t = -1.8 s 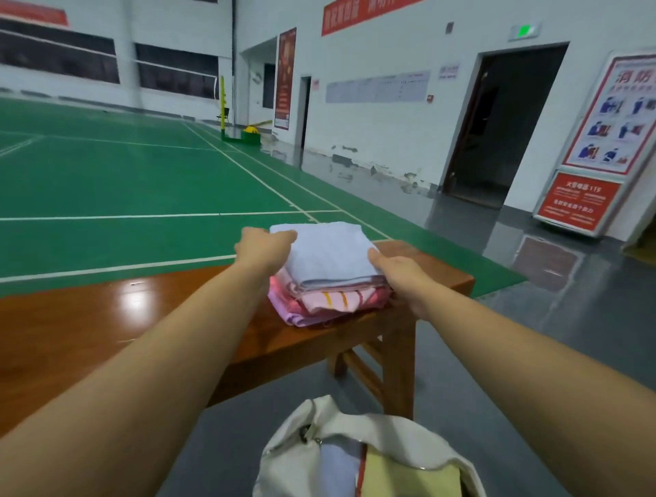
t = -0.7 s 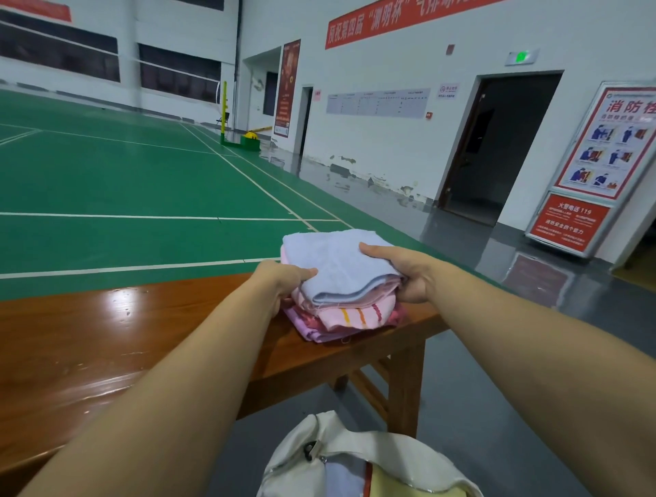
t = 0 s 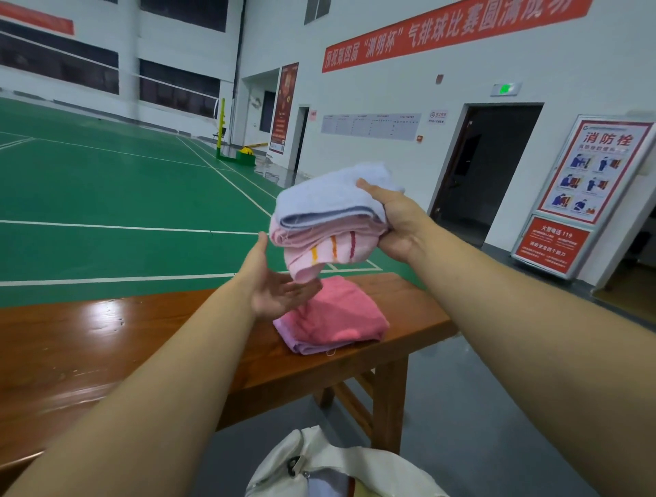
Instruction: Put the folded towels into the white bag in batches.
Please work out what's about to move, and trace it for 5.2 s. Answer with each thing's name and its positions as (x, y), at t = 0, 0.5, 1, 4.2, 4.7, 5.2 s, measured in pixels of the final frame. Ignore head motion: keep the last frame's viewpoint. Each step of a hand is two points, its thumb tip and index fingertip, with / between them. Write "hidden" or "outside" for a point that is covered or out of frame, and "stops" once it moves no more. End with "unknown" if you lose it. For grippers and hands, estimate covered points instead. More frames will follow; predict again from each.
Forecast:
light blue and striped pink folded towels: (330, 215) (373, 277) (444, 416) (342, 484) (341, 492) outside
white zippered bag: (343, 471) (343, 471) (343, 471) outside outside outside
left hand: (270, 229)/(309, 273) (345, 249)/(357, 270) (422, 385)/(409, 361) (337, 459)/(326, 481) unknown
right hand: (354, 187)/(348, 192) (421, 253)/(387, 268) (530, 398)/(465, 389) outside unknown

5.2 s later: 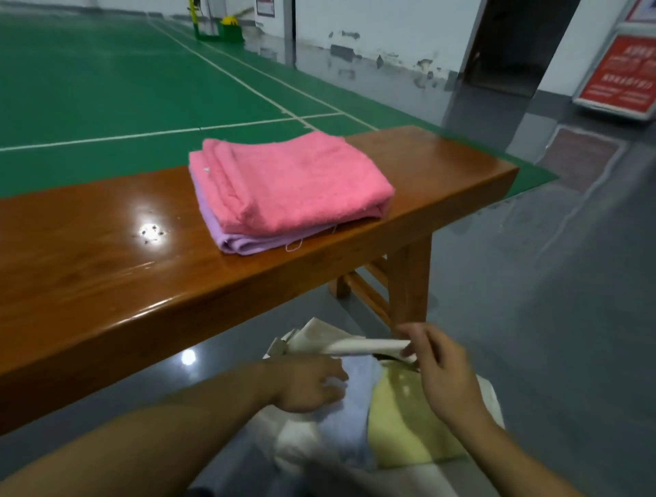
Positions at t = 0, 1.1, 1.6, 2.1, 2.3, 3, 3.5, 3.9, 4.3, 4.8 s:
light blue and striped pink folded towels: (348, 405) (335, 395) stops
pink and purple folded towels: (289, 190) (349, 233) (427, 394) (416, 418) (415, 411) (406, 411) (401, 407) (406, 420) (420, 438) (420, 438)
white zippered bag: (374, 415) (376, 440) (376, 440) (376, 440) (376, 440) (384, 424) (388, 421) (384, 427) (375, 436) (375, 443)
left hand: (347, 390)/(348, 380) (310, 195)/(288, 158) (400, 351)/(397, 293) (366, 411)/(372, 356) (385, 363)/(380, 336) (387, 315)/(399, 326) (392, 301)/(407, 316) (408, 359)/(411, 352) (373, 459)/(340, 467) (388, 469)/(358, 478)
right hand: (413, 325)/(397, 336) (381, 226)/(381, 234) (448, 368)/(425, 368) (422, 413)/(443, 392) (423, 408)/(456, 381) (379, 396)/(390, 383) (371, 391)/(383, 373) (399, 379)/(395, 361) (432, 426)/(459, 455) (428, 443)/(415, 447)

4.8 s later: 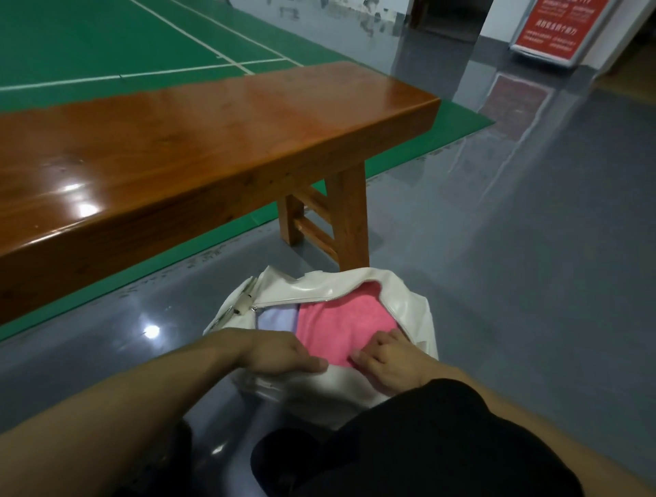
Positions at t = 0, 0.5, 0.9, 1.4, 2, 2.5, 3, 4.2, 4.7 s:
white zippered bag: (323, 348) (322, 350) (323, 340) (326, 331) (323, 330) (322, 343) (316, 338) (311, 345) (311, 342)
left hand: (331, 362)/(310, 378) (316, 349)/(292, 359) (280, 308)/(276, 308) (293, 286)/(277, 285) (251, 269)/(242, 259) (204, 283)/(210, 295) (237, 273)/(235, 288) (216, 264)/(222, 279) (218, 266)/(222, 281)
right hand: (367, 343)/(359, 352) (371, 333)/(397, 362) (372, 302)/(390, 328) (369, 288)/(381, 315) (332, 266)/(339, 272) (244, 290)/(244, 274) (239, 288)/(246, 289) (228, 286)/(243, 284) (230, 282)/(246, 281)

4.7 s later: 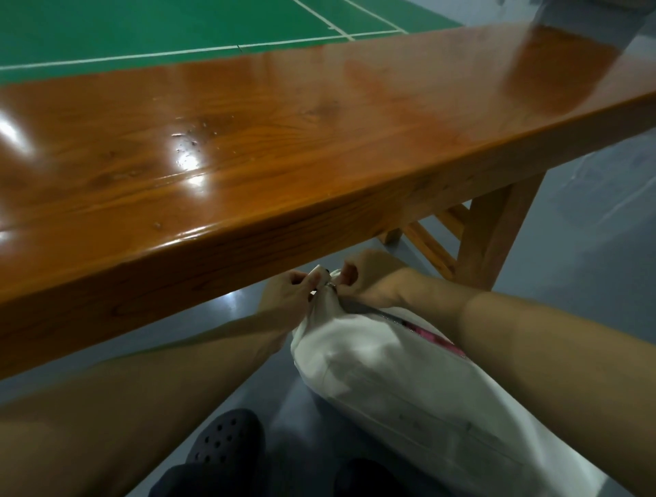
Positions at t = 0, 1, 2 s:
white zippered bag: (425, 395) (436, 382) (429, 378)
left hand: (320, 267)/(323, 287) (316, 269)/(319, 287) (312, 262)/(307, 280)
right hand: (331, 289)/(346, 289) (426, 325)/(438, 332) (630, 442)/outside

